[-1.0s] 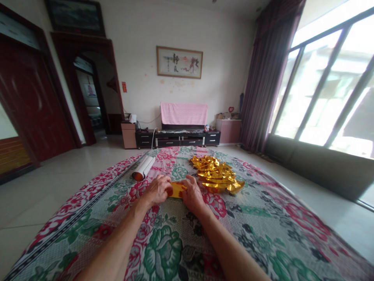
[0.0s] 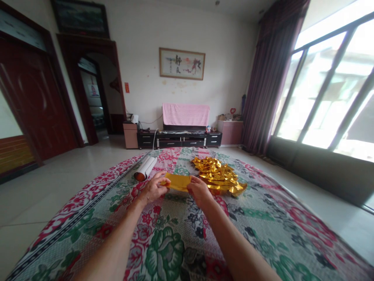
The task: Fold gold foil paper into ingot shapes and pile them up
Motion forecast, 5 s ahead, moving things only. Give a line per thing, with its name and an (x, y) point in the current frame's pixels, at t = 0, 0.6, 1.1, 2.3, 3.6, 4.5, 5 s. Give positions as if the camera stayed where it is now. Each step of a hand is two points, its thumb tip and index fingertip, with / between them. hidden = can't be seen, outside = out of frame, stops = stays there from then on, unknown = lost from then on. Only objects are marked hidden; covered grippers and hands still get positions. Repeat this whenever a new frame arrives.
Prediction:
gold foil paper sheet: (178, 183) (177, 180) (174, 176) (177, 189) stops
left hand: (168, 189)/(170, 184) (168, 184)/(170, 180) (166, 180)/(167, 177) (170, 189)/(171, 190) (171, 195)/(169, 198) (168, 199)/(170, 201) (171, 198)/(173, 199)
right hand: (189, 186)/(187, 179) (187, 185)/(189, 175) (185, 182)/(185, 175) (188, 189)/(186, 192) (182, 199)/(180, 201) stops

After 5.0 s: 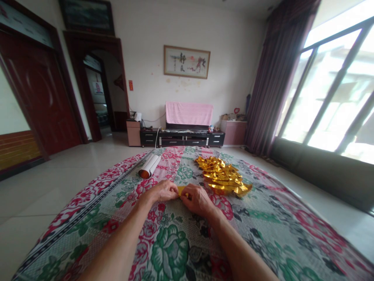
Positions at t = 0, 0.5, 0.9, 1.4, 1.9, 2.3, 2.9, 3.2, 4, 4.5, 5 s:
left hand: (176, 196)/(177, 198) (175, 197)/(176, 199) (172, 196)/(175, 195) (171, 193)/(173, 189) (169, 189)/(173, 187) (169, 188)/(173, 186) (169, 188)/(172, 189) (169, 188)/(172, 190) (170, 186)/(173, 189) (171, 190)/(173, 189) (171, 189)/(175, 188)
right hand: (185, 196)/(184, 199) (188, 198)/(186, 202) (193, 197)/(188, 197) (192, 191)/(188, 193) (191, 188)/(188, 190) (190, 186)/(188, 188) stops

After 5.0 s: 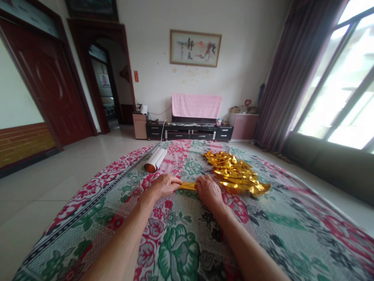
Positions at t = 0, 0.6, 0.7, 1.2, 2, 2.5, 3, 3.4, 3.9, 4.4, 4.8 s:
left hand: (179, 185)/(183, 184) (179, 186)/(182, 184) (179, 186)/(183, 184) (179, 187)/(182, 185) (184, 185)/(181, 184) (183, 186)/(182, 184) (182, 187)/(182, 185) (181, 187)/(181, 185) (173, 188)/(178, 185) (189, 187)/(181, 185) (182, 188)/(181, 185)

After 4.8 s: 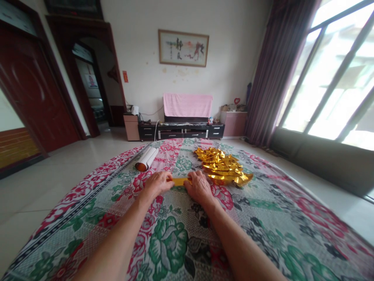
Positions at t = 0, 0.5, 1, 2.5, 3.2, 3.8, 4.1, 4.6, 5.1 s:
gold foil paper sheet: (179, 182) (178, 181) (176, 180) (175, 172) stops
left hand: (173, 183)/(171, 180) (169, 183)/(169, 179) (169, 182)/(169, 178) (179, 175)/(178, 172) (174, 170)/(172, 167) (169, 166)/(167, 158) stops
right hand: (187, 180)/(188, 178) (186, 182)/(188, 181) (188, 179)/(186, 180) (181, 174)/(180, 178) (181, 180)/(180, 174) (185, 173)/(180, 177) (186, 174)/(180, 177) (185, 176)/(179, 176) (184, 176)/(178, 171)

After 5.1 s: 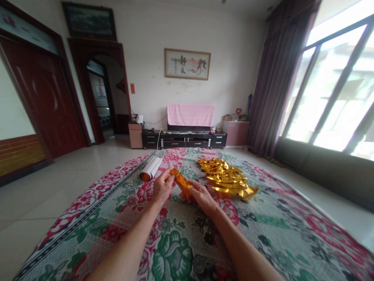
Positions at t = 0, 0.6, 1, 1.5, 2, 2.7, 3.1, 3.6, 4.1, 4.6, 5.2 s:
gold foil paper sheet: (182, 183) (182, 184) (183, 183) (183, 182) (184, 180) (181, 174) (183, 176) stops
left hand: (175, 175)/(173, 167) (173, 179)/(172, 168) (175, 182)/(173, 169) (167, 184)/(172, 176) (173, 185)/(175, 180) (172, 181)/(173, 176) (176, 184)/(177, 179) (174, 182)/(174, 182) (176, 181)/(175, 178) (177, 180)/(174, 176) (176, 180)/(174, 171)
right hand: (188, 188)/(182, 182) (188, 186)/(186, 181) (192, 181)/(195, 175) (191, 182)/(194, 176) (190, 182)/(193, 176) (187, 185)/(191, 177) (187, 185)/(190, 183) (188, 185)/(188, 187) (189, 183)/(189, 183) (191, 183)/(191, 182) (191, 182)/(194, 178)

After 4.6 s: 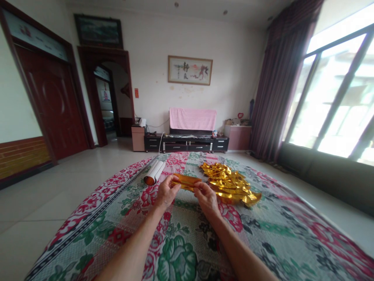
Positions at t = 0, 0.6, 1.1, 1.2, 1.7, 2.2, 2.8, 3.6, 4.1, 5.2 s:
gold foil paper sheet: (186, 183) (185, 183) (186, 184) (186, 185) (185, 189) stops
left hand: (180, 185)/(178, 180) (180, 185)/(177, 175) (179, 181)/(177, 174) (179, 181)/(179, 180) (179, 183)/(180, 182) (178, 180)/(178, 182) stops
right hand: (195, 187)/(195, 186) (195, 187)/(197, 182) (193, 190)/(196, 179) (192, 192)/(194, 181) (189, 196)/(188, 186) (189, 197)/(186, 186) (189, 197)/(185, 190) (184, 197)/(179, 194) (182, 198)/(182, 188) (183, 200)/(183, 194)

